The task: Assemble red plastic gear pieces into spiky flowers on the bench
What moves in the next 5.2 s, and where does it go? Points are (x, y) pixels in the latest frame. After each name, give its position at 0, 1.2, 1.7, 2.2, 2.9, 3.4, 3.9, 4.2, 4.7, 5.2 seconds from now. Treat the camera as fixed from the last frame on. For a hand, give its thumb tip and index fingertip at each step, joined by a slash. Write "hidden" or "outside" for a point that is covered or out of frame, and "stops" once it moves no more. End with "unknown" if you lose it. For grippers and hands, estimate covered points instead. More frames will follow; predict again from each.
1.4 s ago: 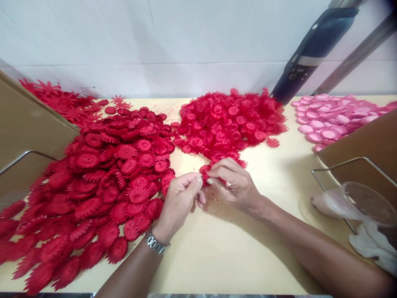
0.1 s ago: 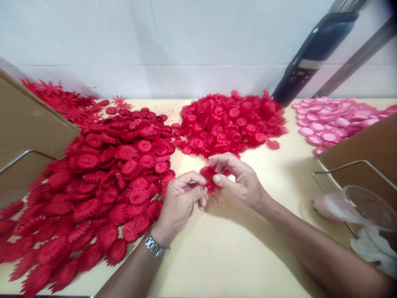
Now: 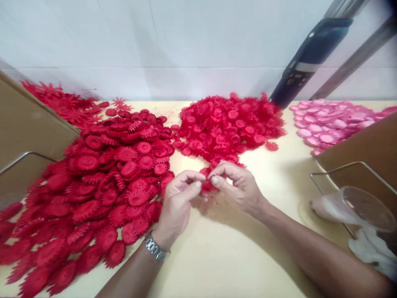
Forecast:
red spiky flower piece stack: (207, 182) hidden hidden hidden (216, 245) (217, 237) (224, 231) (224, 208) (216, 188) (212, 193)
right hand: (212, 177)/(211, 180) (176, 161)/(174, 135) (175, 156)/(174, 131) (171, 175)/(171, 134) (205, 162)/(197, 160) (225, 234)/(223, 236) (226, 218)/(222, 226) (221, 218)/(220, 200) (216, 192)/(219, 192) (214, 191)/(211, 185)

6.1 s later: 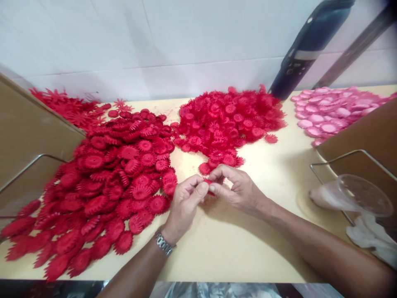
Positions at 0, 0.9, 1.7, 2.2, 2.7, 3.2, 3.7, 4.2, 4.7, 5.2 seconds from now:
red spiky flower piece stack: (208, 185) (175, 174) (201, 181) (191, 181) (204, 188) (198, 184) (196, 183) (203, 182) (211, 184) (207, 186)
left hand: (206, 182)/(207, 194) (184, 171)/(177, 175) (205, 180)/(200, 182) (198, 179)/(196, 178) (216, 191)/(215, 185) (199, 181)/(193, 180) (202, 179)/(196, 176) (205, 182)/(204, 174) (210, 184)/(211, 182) (202, 183)/(200, 187)
right hand: (209, 185)/(212, 185) (226, 172)/(228, 176) (210, 185)/(204, 176) (215, 177)/(217, 182) (210, 186)/(221, 192) (220, 176)/(224, 184) (218, 174)/(215, 168) (212, 182)/(214, 186) (207, 192)/(221, 192) (209, 193)/(221, 194)

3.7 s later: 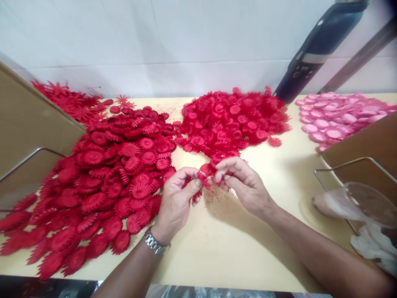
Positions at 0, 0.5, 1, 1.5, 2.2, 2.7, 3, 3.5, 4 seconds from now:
red spiky flower piece stack: (198, 184) (205, 183) (214, 186) (209, 188) (213, 189) (211, 194) (190, 188) (194, 186) (207, 186)
left hand: (204, 180)/(199, 177) (207, 183)/(207, 175) (213, 186)/(213, 183) (205, 184)/(202, 189) (206, 187)/(204, 194) (212, 195)/(205, 201) (193, 182)/(190, 184) (200, 181)/(197, 180) (204, 184)/(204, 182)
right hand: (221, 176)/(218, 170) (215, 184)/(216, 188) (209, 194)/(223, 194) (211, 195)/(223, 197) (218, 195)/(225, 201) (219, 201)/(227, 205) (234, 182)/(242, 186) (217, 184)/(213, 188) (210, 190)/(216, 194)

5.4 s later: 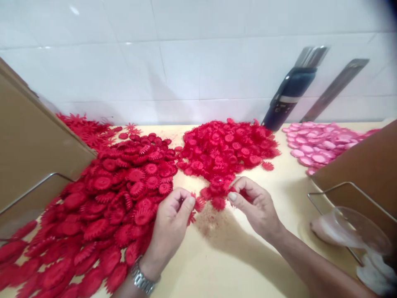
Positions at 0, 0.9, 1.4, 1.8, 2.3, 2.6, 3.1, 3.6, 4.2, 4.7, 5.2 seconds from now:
red spiky flower piece stack: hidden hidden hidden hidden hidden (173, 208) (171, 205) (187, 217) hidden hidden hidden
left hand: (190, 196)/(187, 205) (173, 227)/(178, 230) (181, 238)/(187, 242) unknown
right hand: (231, 194)/(238, 200) (217, 209)/(214, 212) (199, 175)/(196, 178) (191, 160)/(189, 161) (178, 178)/(180, 182) (173, 216)/(175, 203) (177, 208)/(174, 203) (204, 228)/(195, 229) (202, 163)/(189, 161) (202, 194)/(187, 168) (222, 157)/(211, 151)

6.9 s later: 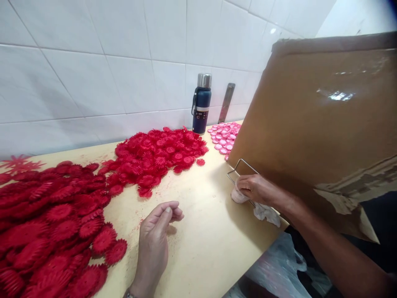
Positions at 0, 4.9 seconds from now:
clear plastic cup: (243, 190) (238, 201)
left hand: (171, 207)/(176, 205) (121, 199)/(132, 191)

